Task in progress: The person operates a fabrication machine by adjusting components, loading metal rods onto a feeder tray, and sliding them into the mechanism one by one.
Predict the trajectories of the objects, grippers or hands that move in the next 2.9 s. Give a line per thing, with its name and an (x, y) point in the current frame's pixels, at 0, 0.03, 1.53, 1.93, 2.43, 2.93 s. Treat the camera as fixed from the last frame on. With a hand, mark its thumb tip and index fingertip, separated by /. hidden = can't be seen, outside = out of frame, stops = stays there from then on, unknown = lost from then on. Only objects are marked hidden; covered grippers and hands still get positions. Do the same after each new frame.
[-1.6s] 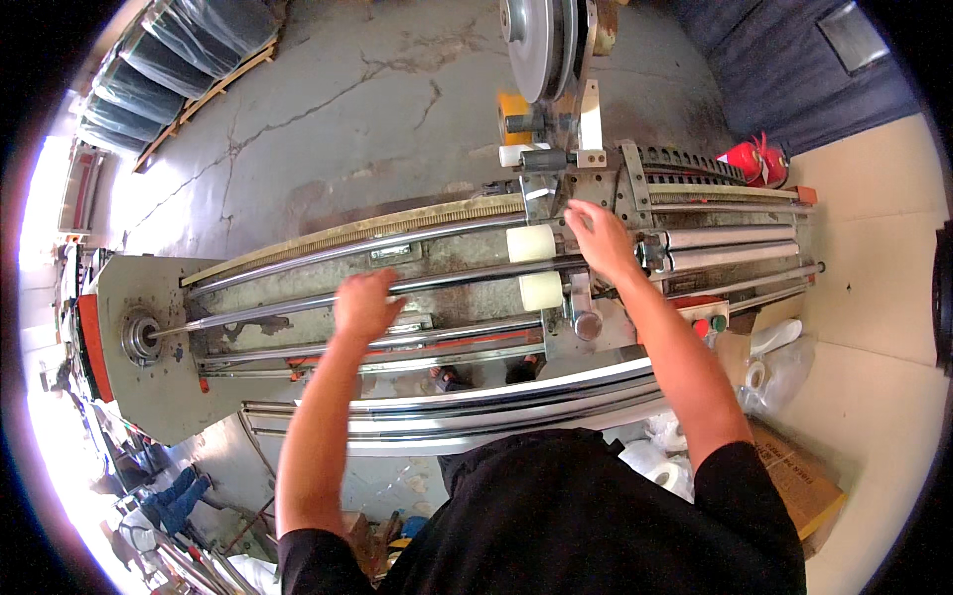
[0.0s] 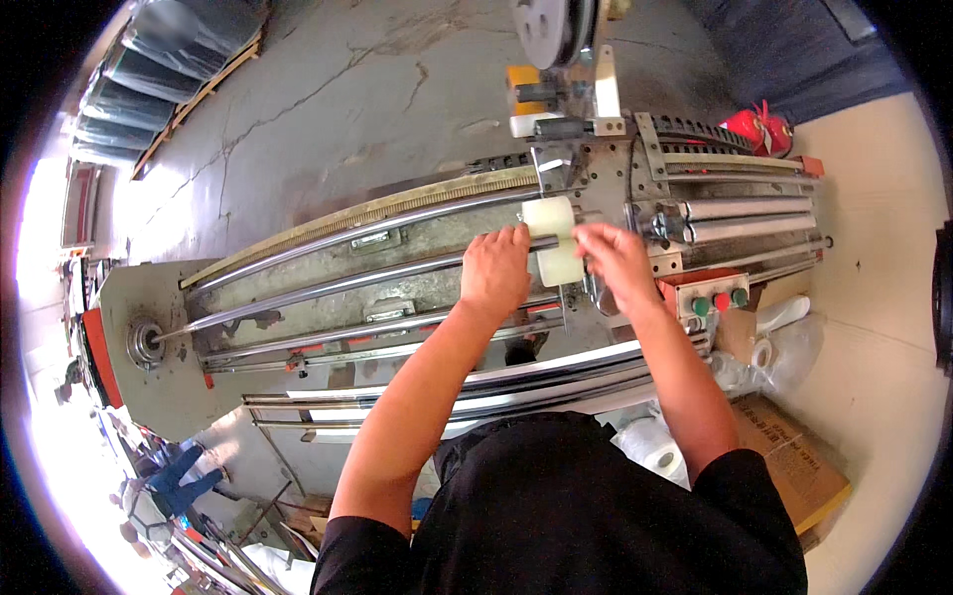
small white tape strip: hidden hidden hidden (610, 292) (603, 340) (565, 291)
left hand: (524, 274)/(516, 235) (524, 273)/(516, 233) (522, 278)/(508, 227) (523, 275)/(508, 226) (545, 256)/(524, 193) (539, 244)/(524, 196)
right hand: (578, 234)/(569, 236) (580, 250)/(570, 250) (621, 303)/(604, 283) (617, 303)/(616, 287) (602, 353)/(615, 343) (563, 308)/(580, 292)

